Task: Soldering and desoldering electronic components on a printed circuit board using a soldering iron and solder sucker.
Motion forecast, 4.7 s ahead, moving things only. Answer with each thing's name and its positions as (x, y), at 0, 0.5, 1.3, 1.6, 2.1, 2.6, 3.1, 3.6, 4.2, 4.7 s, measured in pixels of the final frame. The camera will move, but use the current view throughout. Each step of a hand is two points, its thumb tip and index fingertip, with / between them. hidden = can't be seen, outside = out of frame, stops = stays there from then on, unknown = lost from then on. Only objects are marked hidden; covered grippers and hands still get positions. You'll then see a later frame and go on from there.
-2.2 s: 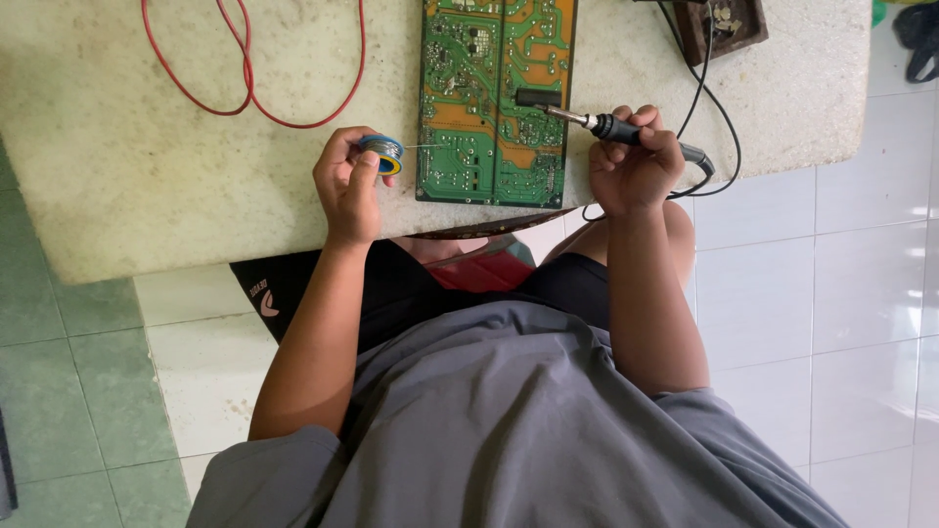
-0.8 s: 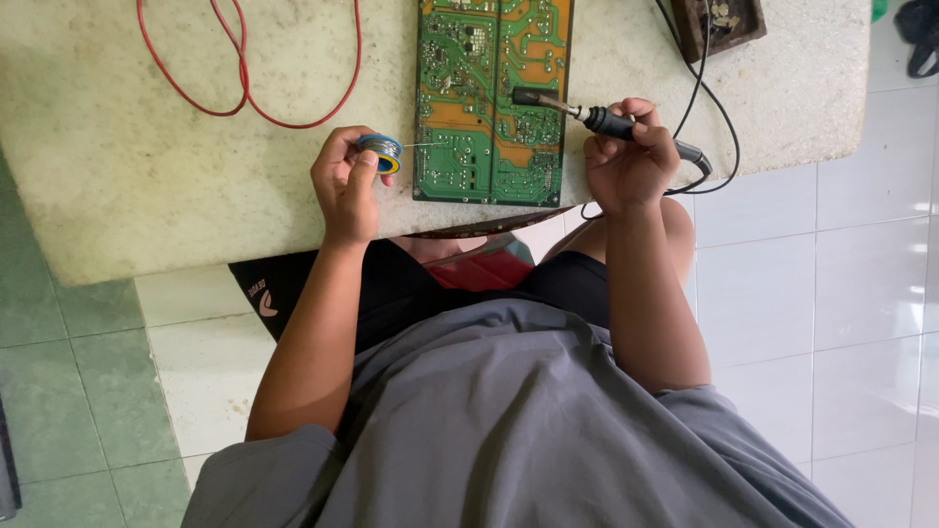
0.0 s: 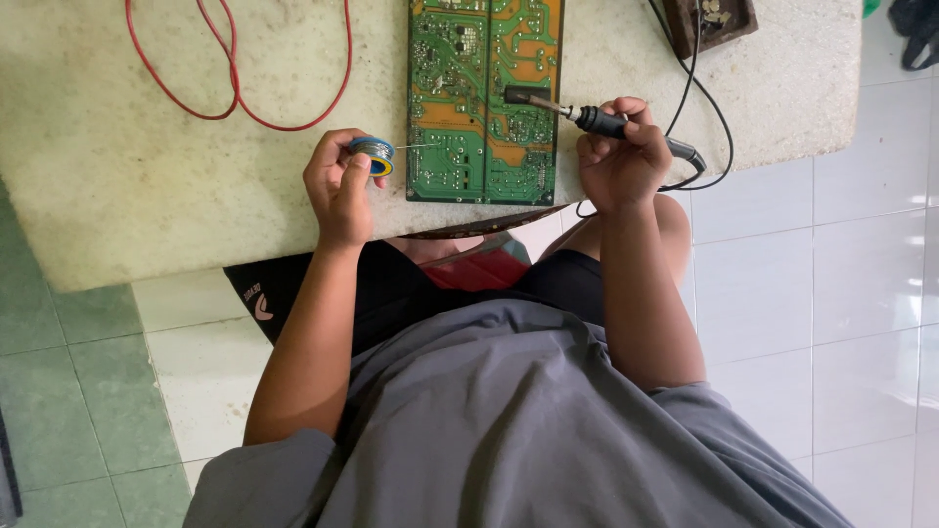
black soldering iron: (609, 125) (610, 126) (619, 156) (618, 165) (612, 165) stops
blue spool of solder wire: (371, 155) (408, 142) (446, 133) stops
left hand: (365, 154)/(371, 143) (413, 148)/(418, 126) (455, 147)/(463, 114) stops
right hand: (627, 132)/(621, 107) (625, 131)/(621, 106) (615, 157)/(618, 148) (610, 165)/(618, 161) (598, 163)/(605, 160) stops

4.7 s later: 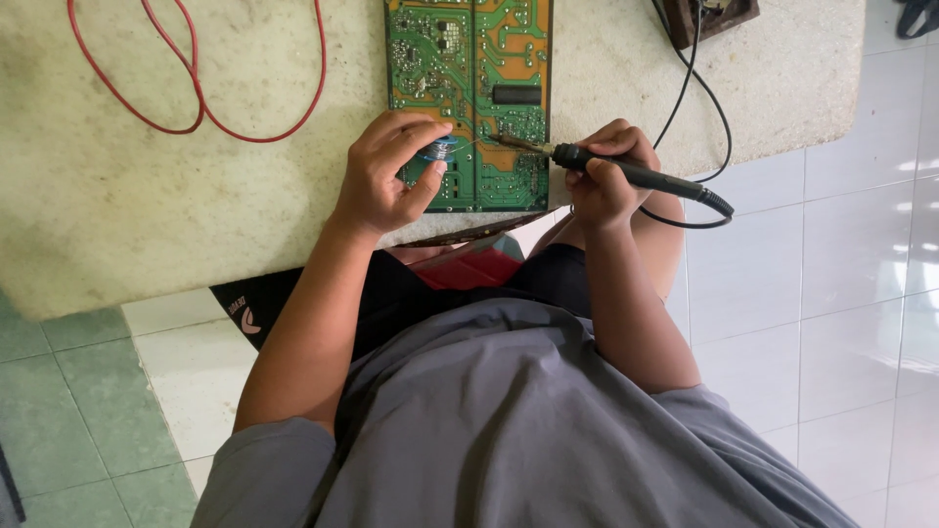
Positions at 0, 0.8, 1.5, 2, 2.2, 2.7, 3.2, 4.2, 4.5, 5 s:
left hand: (440, 160)/(452, 128) (439, 160)/(451, 127) (440, 161)/(452, 128) (440, 160)/(452, 130) (435, 161)/(449, 127) (451, 175)/(461, 146) stops
right hand: (588, 163)/(595, 160) (588, 162)/(596, 161) (588, 161)/(596, 160) (588, 162)/(595, 159) (606, 162)/(613, 157) (607, 169)/(614, 162) (602, 167)/(609, 162) stops

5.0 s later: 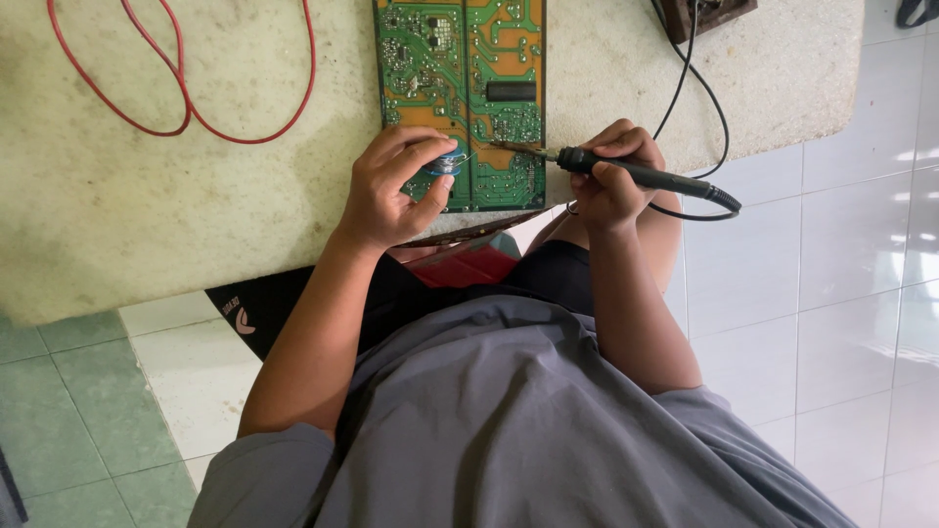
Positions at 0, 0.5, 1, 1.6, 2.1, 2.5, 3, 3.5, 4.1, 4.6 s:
blue spool of solder wire: (443, 161) (444, 162) (444, 162) (443, 162) (443, 162) (439, 160) (422, 175) stops
left hand: (447, 176)/(457, 147) (448, 177)/(457, 148) (448, 175)/(456, 146) (448, 176)/(456, 147) (447, 176)/(455, 147) (442, 173)/(452, 146) (423, 189)/(433, 155) stops

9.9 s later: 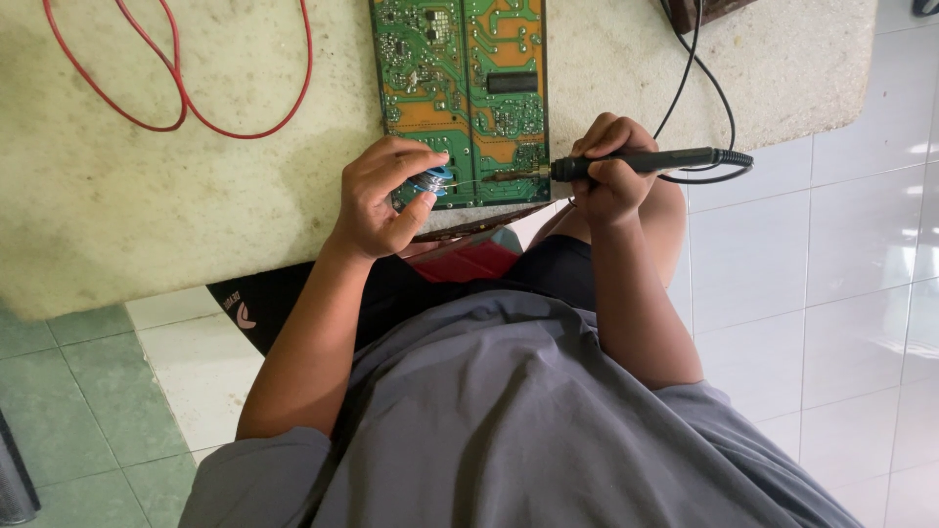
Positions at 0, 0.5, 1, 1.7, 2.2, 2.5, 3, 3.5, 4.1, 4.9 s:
black soldering iron: (603, 166) (603, 165) (601, 166) (602, 167) (602, 167) (602, 167) (643, 129) (637, 134) (627, 139) (625, 139)
blue spool of solder wire: (431, 180) (431, 180) (431, 180) (430, 180) (429, 180) (429, 177) (437, 149) (449, 138) stops
left hand: (430, 194)/(448, 160) (430, 195)/(447, 159) (431, 193)/(448, 159) (430, 193)/(447, 159) (430, 192)/(445, 158) (427, 190)/(442, 157) (437, 163)/(451, 127) (446, 150)/(458, 115) (454, 151)/(464, 120) (455, 151)/(465, 119)
right hand: (589, 167)/(597, 162) (589, 170)/(596, 163) (587, 169)/(596, 163) (587, 171)/(596, 163) (586, 171)/(595, 164) (586, 172)/(596, 164) (643, 133)/(647, 108) (627, 135)/(634, 126) (613, 137)/(621, 132) (612, 138)/(620, 132)

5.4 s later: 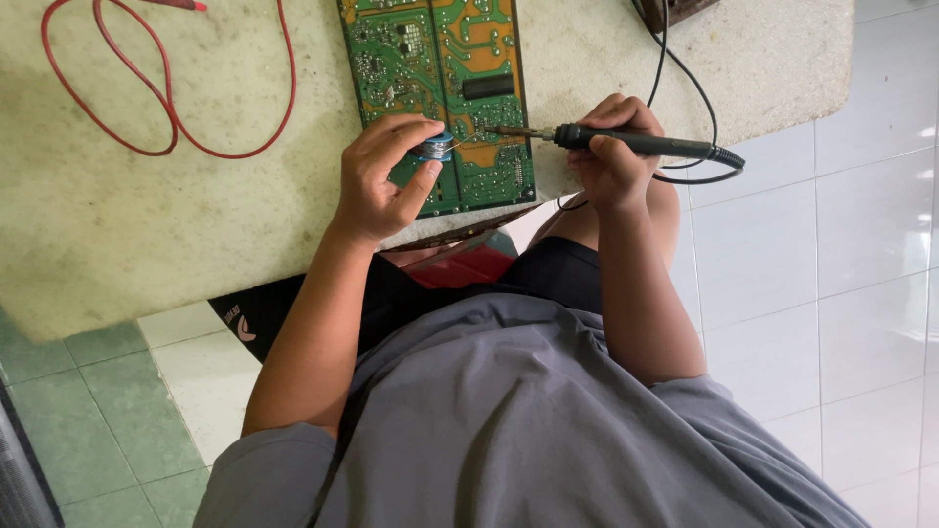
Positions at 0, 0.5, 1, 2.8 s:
blue spool of solder wire: (433, 147) (433, 147) (433, 147) outside

